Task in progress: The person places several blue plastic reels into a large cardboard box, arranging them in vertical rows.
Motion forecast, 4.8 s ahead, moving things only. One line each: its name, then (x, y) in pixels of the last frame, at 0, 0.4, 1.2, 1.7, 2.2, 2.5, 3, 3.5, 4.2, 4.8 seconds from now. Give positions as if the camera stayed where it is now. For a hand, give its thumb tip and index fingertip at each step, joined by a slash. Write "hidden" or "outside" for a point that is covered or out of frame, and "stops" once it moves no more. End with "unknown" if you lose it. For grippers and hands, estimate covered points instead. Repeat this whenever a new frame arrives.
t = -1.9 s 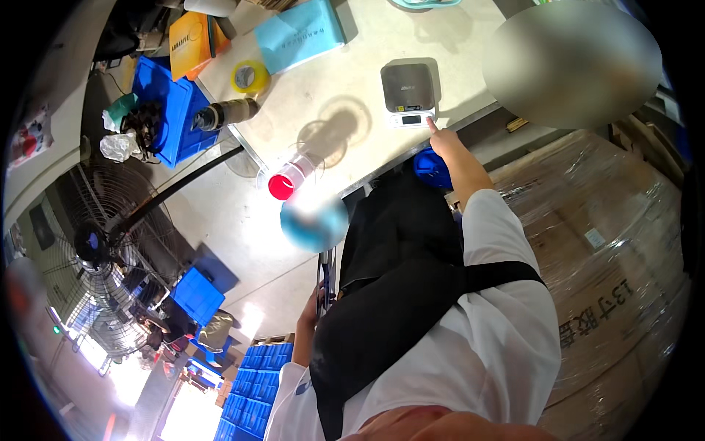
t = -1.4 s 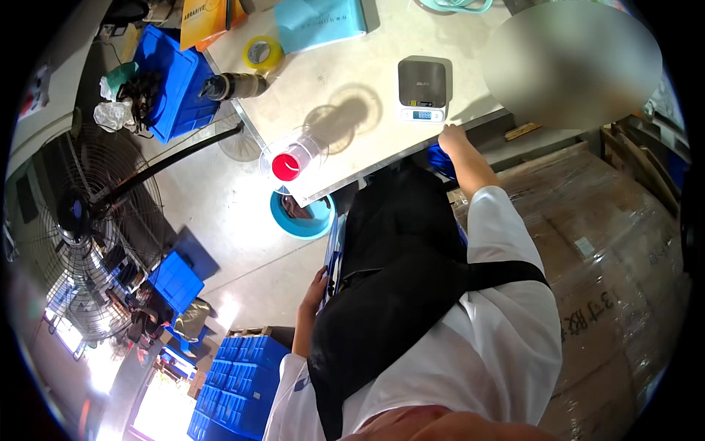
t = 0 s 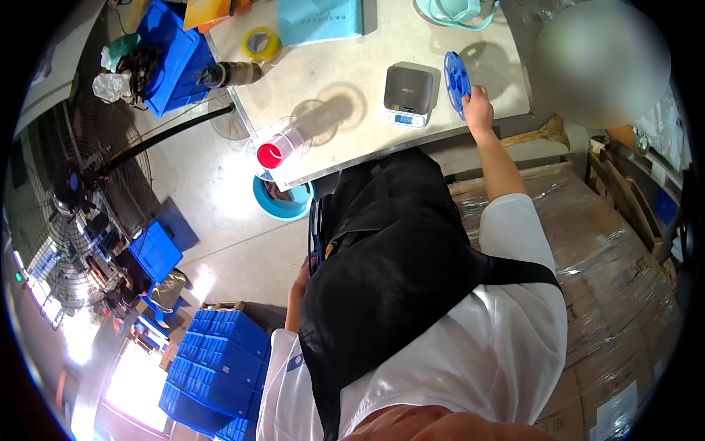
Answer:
large blue three-spoke reel: (315, 234) (316, 245) (318, 252) (318, 254) (326, 258) (326, 254) (318, 221) (311, 189) (429, 102) (462, 111)
small blue plastic reel: (457, 85) (469, 75) (451, 98) (463, 99) stops
small blue plastic reel: (455, 86) (468, 76) (457, 97) hidden hidden hidden hidden hidden hidden hidden
digital scale: (408, 96) (408, 96) (408, 96) (410, 90) (389, 84) (384, 87) (378, 87) (378, 87) (378, 87) (388, 97)
left hand: (314, 260)/(318, 256) (317, 266)/(322, 262) (315, 266)/(314, 258) (318, 266)/(316, 260) (326, 267)/(327, 261) (326, 264)/(325, 257) (315, 239)/(321, 234) (295, 222)/(304, 201) (341, 153)/(344, 150) (390, 84)/(385, 70)
right hand: (466, 95)/(471, 91) (478, 93)/(480, 88) (438, 127)/(449, 112) (422, 87)/(428, 94) (412, 74)/(414, 74) (406, 82)/(419, 65) (406, 154)/(411, 148) (350, 144)/(350, 120) (474, 128)/(473, 120) (492, 135)/(487, 125)

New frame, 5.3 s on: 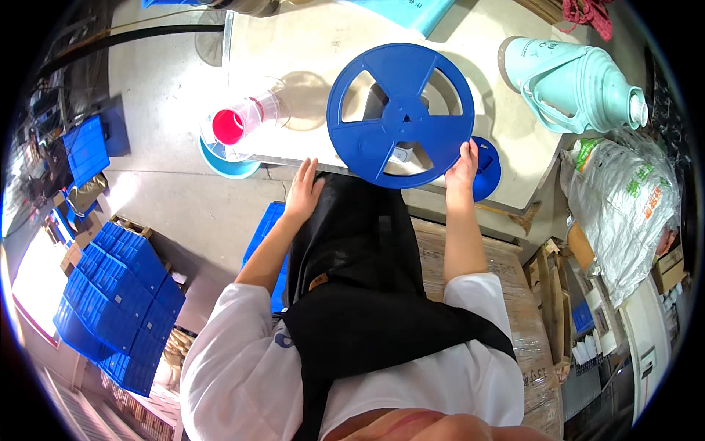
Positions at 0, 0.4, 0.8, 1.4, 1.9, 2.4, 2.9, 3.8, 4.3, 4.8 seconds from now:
large blue three-spoke reel: (402, 116) (396, 105) (403, 104) (404, 92) (404, 92) (404, 92) (402, 95) (296, 218) (264, 261) (279, 268)
small blue plastic reel: (483, 169) (483, 169) (483, 169) (483, 169) (483, 169) (483, 169) (483, 169) (483, 169) (465, 152) (408, 106)
left hand: (322, 182)/(315, 160) (310, 221)/(306, 207) (298, 232)/(295, 220) (273, 208)/(274, 201) unknown
right hand: (465, 142)/(465, 136) (454, 136)/(456, 131) (451, 149)/(454, 146) (400, 221)/(409, 209) (398, 210)/(408, 199) (398, 205)/(408, 196) (391, 167)/(391, 148) (337, 244)/(331, 233) (467, 180)/(465, 181) (433, 126)/(437, 120)

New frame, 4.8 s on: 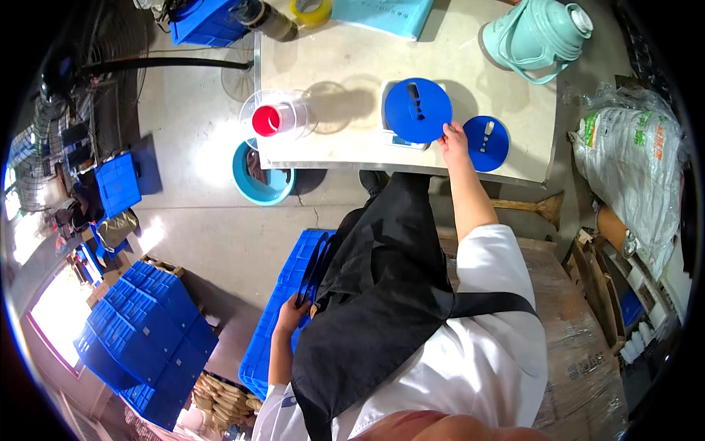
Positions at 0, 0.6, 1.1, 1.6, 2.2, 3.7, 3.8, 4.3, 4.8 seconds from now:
large blue three-spoke reel: (314, 270) (321, 276) (311, 266) (318, 260) (326, 255) (313, 252) (283, 264) (192, 297) (250, 275)
small blue plastic reel: (418, 110) (413, 103) (413, 103) (412, 106) (464, 79) stops
left hand: (311, 303)/(307, 301) (314, 300)/(307, 297) (308, 290)/(304, 283) (307, 293)/(302, 288) (311, 286)/(311, 281) (301, 277)/(300, 281) (261, 282)/(266, 285) (184, 310)/(183, 301) (233, 291)/(235, 284)
right hand: (443, 124)/(446, 120) (447, 185)/(448, 186) (422, 202)/(413, 207) (434, 117)/(443, 119) (479, 117)/(483, 120) (434, 206)/(449, 195) (435, 210)/(447, 200) (416, 194)/(421, 190) (431, 145)/(438, 141)

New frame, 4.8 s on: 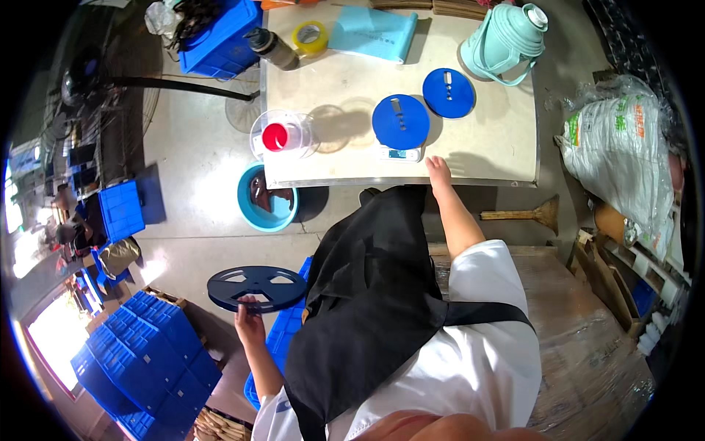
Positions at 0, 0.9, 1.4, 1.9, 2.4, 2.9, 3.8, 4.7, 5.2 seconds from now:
large blue three-spoke reel: (257, 289) (326, 262) (276, 281) (172, 367) (191, 388) (223, 398) (151, 365) (131, 324) (130, 319)
small blue plastic reel: (448, 93) (448, 99) (447, 89) (398, 130) (308, 184) (242, 201) (178, 240) (148, 232) (121, 254)
small blue plastic reel: (401, 122) (446, 102) (451, 93) (399, 134) (305, 192) (240, 209) (178, 248) (145, 237) (120, 256)
left hand: (239, 307)/(241, 299) (315, 295)/(318, 289) (261, 312)/(270, 304) (204, 406)/(197, 386) (225, 422)/(217, 406) (265, 432)/(257, 417) (186, 390)/(179, 388) (134, 337)/(135, 330) (130, 325)/(132, 321)
right hand: (424, 160)/(431, 157) (466, 116)/(468, 118) (474, 106)/(469, 104) (396, 129)/(396, 122) (331, 151)/(332, 147) (241, 169)/(241, 169) (181, 218)/(183, 216) (158, 221)/(160, 215) (125, 242)/(124, 237)

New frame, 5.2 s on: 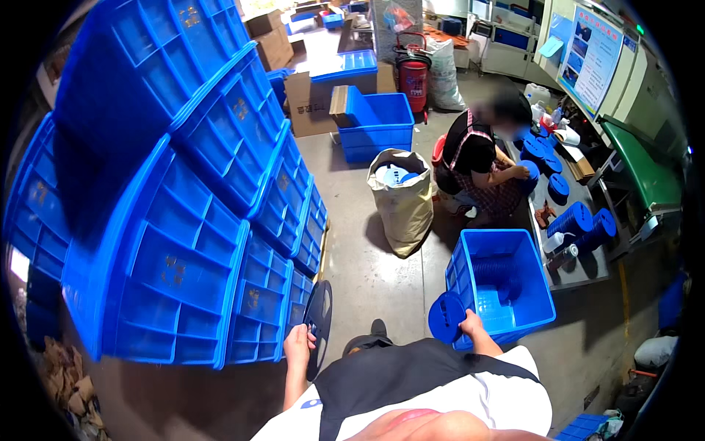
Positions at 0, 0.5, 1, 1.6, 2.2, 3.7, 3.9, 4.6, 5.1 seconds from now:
large blue three-spoke reel: (317, 327) (349, 179) (340, 116) (353, 86) (404, 68) (467, 39) (459, 35) (424, 27) (399, 21)
small blue plastic reel: (447, 318) (444, 283) (407, 162) (412, 146) (449, 118) (509, 84) (499, 72) (452, 45) (419, 38)
small blue plastic reel: (446, 318) (442, 284) (405, 163) (411, 146) (448, 118) (508, 84) (499, 72) (451, 46) (419, 39)
left hand: (301, 325)/(311, 331) (332, 185)/(331, 188) (325, 113)/(329, 120) (341, 82)/(344, 89) (394, 62)/(397, 68) (448, 36)/(453, 36) (443, 33)/(447, 34) (414, 27)/(416, 27) (411, 23)/(408, 23)
right hand: (459, 326)/(465, 317) (451, 295)/(453, 289) (415, 171)/(420, 169) (414, 150)/(418, 148) (450, 121)/(456, 122) (511, 86)/(513, 86) (502, 74)/(503, 73) (457, 46)/(457, 46) (424, 39)/(423, 39)

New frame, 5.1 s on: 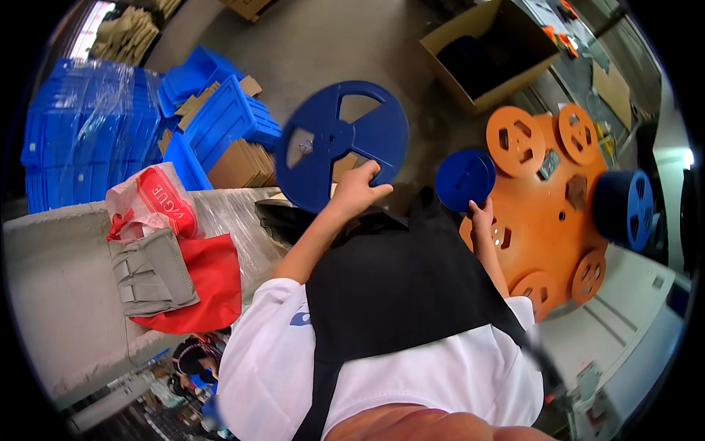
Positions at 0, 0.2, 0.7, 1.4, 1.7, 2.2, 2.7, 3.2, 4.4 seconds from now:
large blue three-spoke reel: (342, 143) (358, 91) (426, 33) (479, 39) (485, 32) (483, 22) (500, 48) (503, 46) (467, 29)
small blue plastic reel: (467, 180) (462, 153) (490, 133) (493, 130) (503, 123) (500, 134) (475, 140) (465, 132) (577, 99)
small blue plastic reel: (464, 182) (459, 156) (487, 133) (488, 129) (499, 122) (495, 131) (469, 136) (460, 127) (577, 100)
left hand: (387, 188)/(377, 178) (389, 166)/(384, 150) (417, 93)/(419, 79) (465, 30)/(469, 37) (446, 4)/(453, 13) outside/(459, 5) (492, 43)/(494, 47) (495, 40)/(497, 46) outside/(429, 5)
right hand: (470, 200)/(476, 194) (472, 176)/(477, 172) (488, 149)/(495, 148) (486, 144)/(493, 145) (497, 136)/(502, 138) (492, 143)/(498, 148) (461, 143)/(469, 152) (449, 134)/(457, 142) (574, 105)/(575, 109)

